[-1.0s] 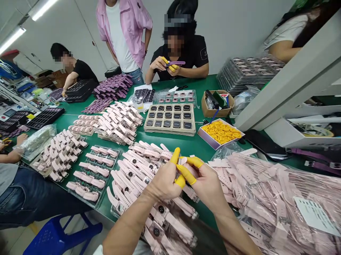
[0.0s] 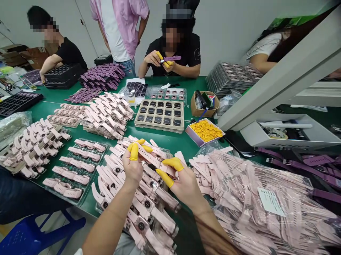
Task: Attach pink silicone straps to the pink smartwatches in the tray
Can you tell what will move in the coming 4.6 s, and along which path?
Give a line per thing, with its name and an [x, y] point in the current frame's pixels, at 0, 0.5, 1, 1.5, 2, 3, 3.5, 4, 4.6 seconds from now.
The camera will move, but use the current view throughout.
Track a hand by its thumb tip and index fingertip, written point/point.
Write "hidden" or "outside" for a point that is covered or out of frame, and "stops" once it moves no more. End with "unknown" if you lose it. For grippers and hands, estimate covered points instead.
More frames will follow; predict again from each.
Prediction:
pink smartwatch with straps: [153, 161] [154, 162] [163, 160] [168, 166] [167, 164] [170, 167] [169, 166] [167, 170] [161, 167]
left hand: [138, 144]/[142, 142] [137, 146]/[143, 143] [166, 170]/[170, 152] [162, 163]/[162, 148] [157, 156]/[158, 149] [168, 166]/[160, 170] [169, 164]/[159, 169] [164, 168]/[160, 161] [170, 171]/[154, 161]
right hand: [161, 170]/[162, 164] [161, 172]/[158, 169] [166, 167]/[164, 163] [168, 172]/[166, 166] [173, 166]/[167, 157] [166, 174]/[162, 162] [165, 171]/[162, 161] [173, 177]/[165, 165] [165, 180]/[159, 168]

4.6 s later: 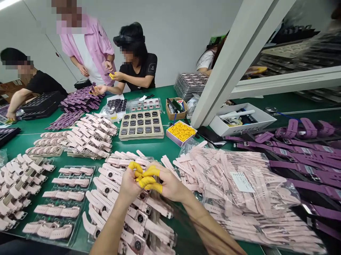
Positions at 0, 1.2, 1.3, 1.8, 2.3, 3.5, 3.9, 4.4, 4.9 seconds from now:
pink smartwatch with straps: [145, 178] [150, 177] [150, 177] [143, 172] [142, 176] hidden hidden hidden hidden
pink smartwatch with straps: hidden hidden hidden [128, 180] [128, 180] [146, 188] [155, 165] [151, 167] [155, 169]
left hand: [153, 181]/[139, 173] [146, 172]/[143, 166] [151, 174]/[145, 167] [114, 178]/[126, 171] [116, 172]/[120, 174] [130, 153]/[128, 156] [148, 171]/[154, 158] [146, 173]/[151, 159] [150, 173]/[154, 164]
right hand: [148, 190]/[142, 180] [146, 184]/[144, 174] [146, 183]/[144, 176] [146, 175]/[147, 171] [145, 181]/[147, 176] unknown

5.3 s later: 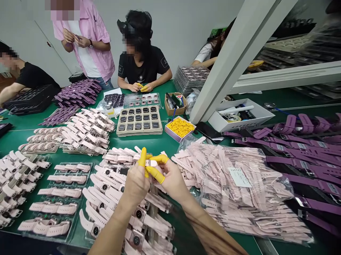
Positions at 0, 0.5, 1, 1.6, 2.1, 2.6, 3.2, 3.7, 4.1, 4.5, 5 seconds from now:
pink smartwatch with straps: [151, 164] [148, 167] [137, 169] [138, 170] [138, 169] [138, 166] [147, 170] [143, 173] [149, 169] stops
left hand: [148, 170]/[152, 160] [144, 165]/[149, 155] [112, 154]/[119, 153] [116, 155]/[120, 156] [118, 155]/[123, 155] [125, 161]/[130, 154] [140, 168]/[142, 153] [137, 171]/[145, 170] [141, 167]/[141, 173] [148, 170]/[146, 175] [150, 167]/[145, 173]
right hand: [148, 167]/[149, 162] [148, 169]/[145, 164] [144, 176]/[143, 169] [147, 176]/[144, 171] [145, 175]/[145, 167] [146, 175]/[142, 172] [152, 174]/[148, 165] [149, 175]/[146, 166] [151, 175]/[148, 164] [149, 178]/[144, 166] [149, 173]/[147, 166]

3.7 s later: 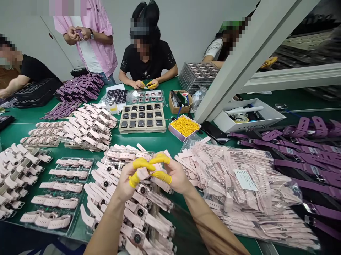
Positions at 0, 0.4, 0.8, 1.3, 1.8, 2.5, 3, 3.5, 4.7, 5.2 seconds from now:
pink smartwatch with straps: [147, 172] [153, 168] [156, 171] [154, 169] [156, 168] [156, 168] [157, 177] [157, 180] [133, 179] [123, 171]
left hand: [141, 169]/[149, 168] [145, 165]/[144, 172] [152, 169]/[149, 173] [153, 165]/[148, 171] [151, 165]/[152, 171] [149, 165]/[150, 171] [150, 173]/[148, 168] [151, 174]/[144, 168] [129, 167]/[135, 164] [123, 163]/[128, 164]
right hand: [153, 174]/[149, 165] [155, 174]/[151, 162] [153, 178]/[148, 164] [153, 172]/[150, 165] [158, 172]/[154, 162] [155, 173]/[153, 164] [160, 185]/[153, 173] [157, 189]/[149, 173] [151, 178]/[147, 169] [143, 206]/[149, 205]

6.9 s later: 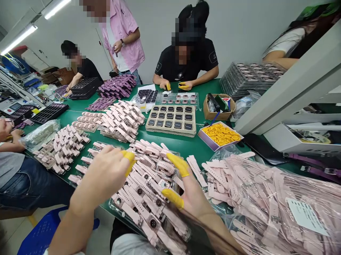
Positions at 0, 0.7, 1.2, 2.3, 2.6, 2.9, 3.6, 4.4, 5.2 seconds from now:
pink smartwatch with straps: [147, 176] [155, 172] [177, 161] [172, 167] [167, 167] [168, 166] [158, 163] [162, 163] [174, 166]
left hand: [129, 162]/[130, 165] [128, 144]/[128, 147] [169, 164]/[178, 154] [170, 162]/[179, 152] [166, 159]/[174, 151] [168, 156]/[176, 153] [143, 143]/[147, 145] [151, 147]/[152, 146] [174, 166]/[180, 158]
right hand: [163, 185]/[164, 163] [187, 207]/[182, 190] unknown

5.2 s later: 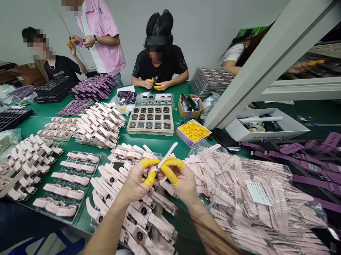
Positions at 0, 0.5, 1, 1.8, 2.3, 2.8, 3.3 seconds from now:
pink smartwatch with straps: [156, 170] [155, 172] [151, 171] [155, 173] [157, 172] [158, 172] [160, 178]
left hand: [156, 171]/[161, 162] [145, 168]/[144, 154] [150, 169]/[148, 156] [153, 171]/[146, 176] [155, 171]/[151, 173] [154, 168]/[152, 175] [156, 178]/[150, 169]
right hand: [163, 168]/[162, 166] [158, 177]/[150, 167] [151, 179]/[151, 166] [158, 177]/[156, 168] [155, 179]/[152, 168] [158, 177]/[154, 167] [162, 186]/[152, 176]

